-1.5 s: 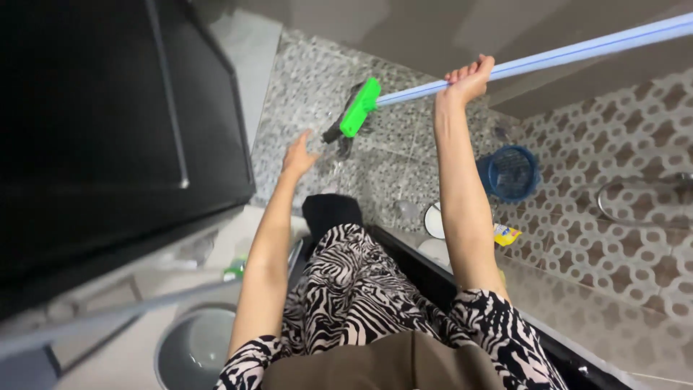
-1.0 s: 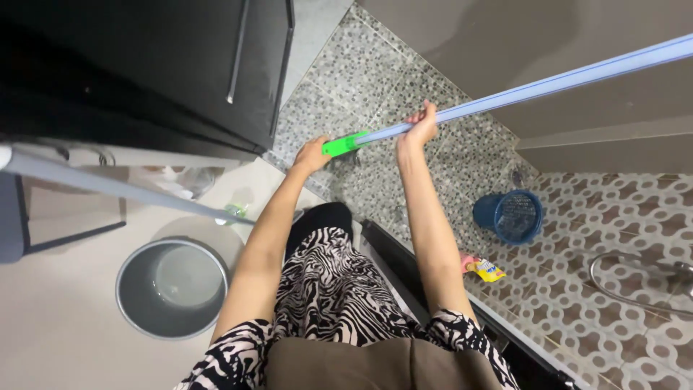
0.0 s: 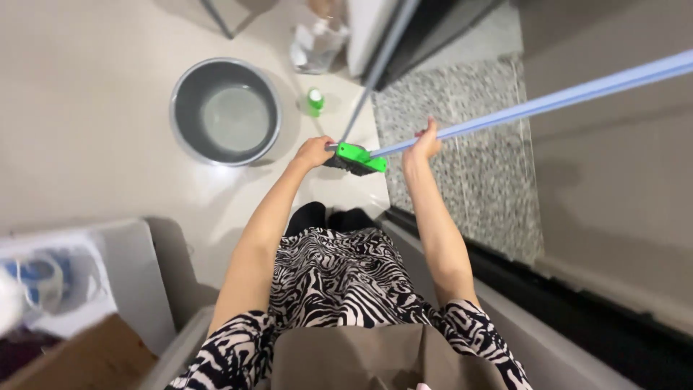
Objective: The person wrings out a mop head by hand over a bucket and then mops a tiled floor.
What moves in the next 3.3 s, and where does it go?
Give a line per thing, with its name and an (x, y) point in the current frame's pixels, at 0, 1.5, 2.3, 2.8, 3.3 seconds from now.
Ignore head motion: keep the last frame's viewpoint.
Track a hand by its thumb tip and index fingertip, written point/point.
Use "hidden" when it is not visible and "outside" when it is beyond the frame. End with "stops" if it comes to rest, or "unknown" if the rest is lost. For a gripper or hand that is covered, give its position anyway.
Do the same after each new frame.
string mop with green head and light blue handle: (364, 157) (197, 101) (121, 103) (105, 80) (97, 86)
left hand: (331, 153)/(331, 142) (164, 127)/(159, 117) (95, 11)/(106, 17) outside outside
right hand: (432, 119)/(429, 130) (197, 30)/(211, 40) (149, 81)/(145, 56) (59, 26)/(81, 12) (40, 23)/(67, 16)

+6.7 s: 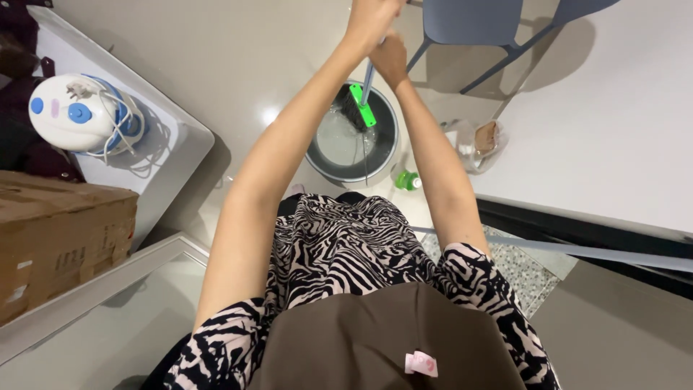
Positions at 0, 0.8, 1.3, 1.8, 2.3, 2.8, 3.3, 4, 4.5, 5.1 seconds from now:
string mop with green head and light blue handle: (363, 105) (360, 145) (341, 138) (319, 132) (310, 139) (330, 140) (317, 142) (332, 139) (338, 125) (360, 143)
right hand: (366, 38)/(374, 36) (360, 113)/(366, 104) (355, 89)/(363, 77) (339, 111)/(346, 95) (332, 125)/(342, 104) (347, 75)/(352, 71) (340, 67)/(346, 70) (340, 111)/(349, 94) (351, 64)/(357, 53) (359, 121)/(372, 102)

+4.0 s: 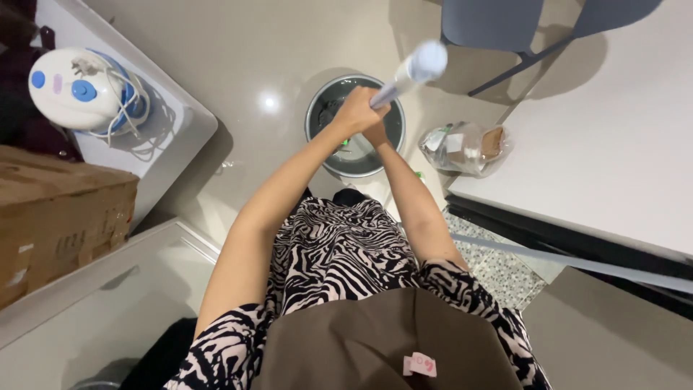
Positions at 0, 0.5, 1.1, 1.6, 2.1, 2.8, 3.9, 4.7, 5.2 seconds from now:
string mop with green head and light blue handle: (346, 139) (360, 128) (373, 145) (383, 129) (366, 117) (334, 120) (362, 116) (387, 118) (387, 131)
left hand: (387, 107)/(381, 106) (458, 10)/(442, 9) (408, 111)/(401, 115) (442, 33)/(433, 38) (449, 5)/(437, 4) (397, 109)/(390, 110) (383, 119)/(383, 86) (431, 91)/(429, 75) (432, 117)/(440, 73)
right hand: (353, 109)/(364, 93) (375, 65)/(382, 55) (371, 121)/(386, 103) (383, 73)/(386, 63) (371, 58)/(382, 38) (351, 121)/(360, 100) (419, 26)/(421, 51) (394, 120)/(415, 94) (402, 121)/(402, 123)

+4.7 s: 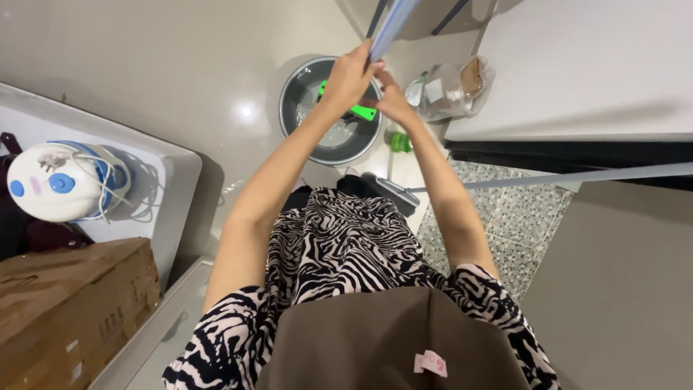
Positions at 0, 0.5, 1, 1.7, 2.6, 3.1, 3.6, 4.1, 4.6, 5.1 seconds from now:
string mop with green head and light blue handle: (351, 104) (360, 110) (352, 95) (348, 92) (344, 106) (351, 111) (354, 118) (357, 112) (354, 114) (349, 113)
left hand: (382, 64)/(374, 47) (393, 89)/(385, 40) (349, 134)/(325, 90) (350, 108)/(341, 96) (339, 121)/(336, 116) (348, 120)/(345, 117) (355, 124)/(351, 121) (358, 125)/(353, 110) (355, 125)/(352, 119) (344, 136)/(346, 130)
right hand: (359, 101)/(372, 66) (371, 95)/(372, 96) (365, 77)/(371, 89) (358, 33)/(361, 41) (357, 65)/(359, 58) (348, 136)/(361, 119) (341, 139)/(359, 124) (348, 131)/(362, 119) (338, 135)/(361, 120) (340, 127)/(349, 118)

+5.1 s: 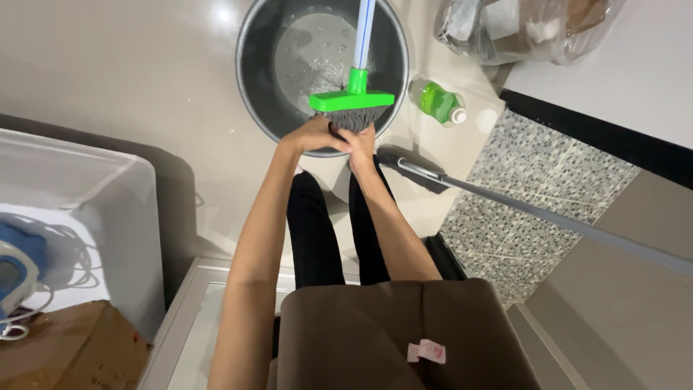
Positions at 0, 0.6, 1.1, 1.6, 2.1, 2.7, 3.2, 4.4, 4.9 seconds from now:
string mop with green head and light blue handle: (353, 100) (350, 96) (353, 92) (351, 97) (359, 92) (363, 85) (370, 85) (385, 75) (365, 80)
left hand: (346, 151)/(349, 126) (345, 130)/(341, 119) (342, 130)/(339, 127) (356, 149)/(340, 120) (368, 139)/(354, 108) (367, 130)/(352, 107) (347, 165)/(330, 97) (354, 147)/(346, 119) (360, 148)/(354, 121)
right hand: (339, 129)/(354, 107) (334, 122)/(344, 103) (337, 119)/(351, 100) (334, 159)/(342, 131) (338, 133)/(345, 122) (344, 128)/(352, 120) (330, 140)/(335, 111) (351, 132)/(355, 115) (333, 152)/(336, 137)

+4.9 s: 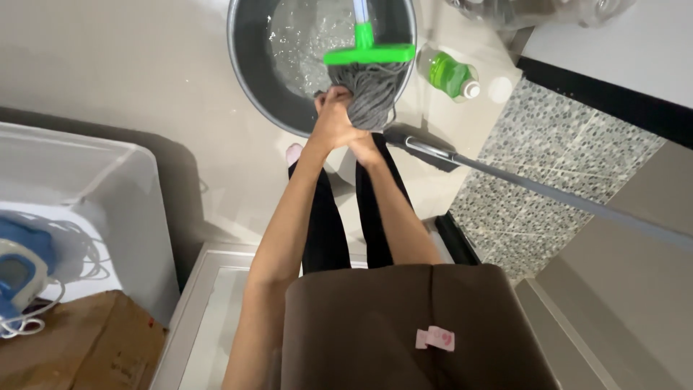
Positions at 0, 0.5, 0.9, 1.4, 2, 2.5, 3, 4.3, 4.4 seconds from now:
string mop with green head and light blue handle: (368, 53) (377, 43) (375, 31) (378, 26) (368, 28) (349, 37) (350, 28) (365, 26) (366, 26)
left hand: (364, 130)/(357, 101) (377, 116)/(367, 89) (380, 106)/(370, 78) (385, 100)/(373, 75) (374, 106)/(359, 81) (367, 101)/(352, 85) (366, 100)/(350, 83) (386, 102)/(367, 80) (387, 103)/(367, 81)
right hand: (336, 134)/(340, 117) (346, 107)/(347, 94) (348, 100)/(345, 91) (355, 108)/(337, 98) (369, 95)/(347, 86) (359, 100)/(343, 95) (354, 94)/(339, 93) stops

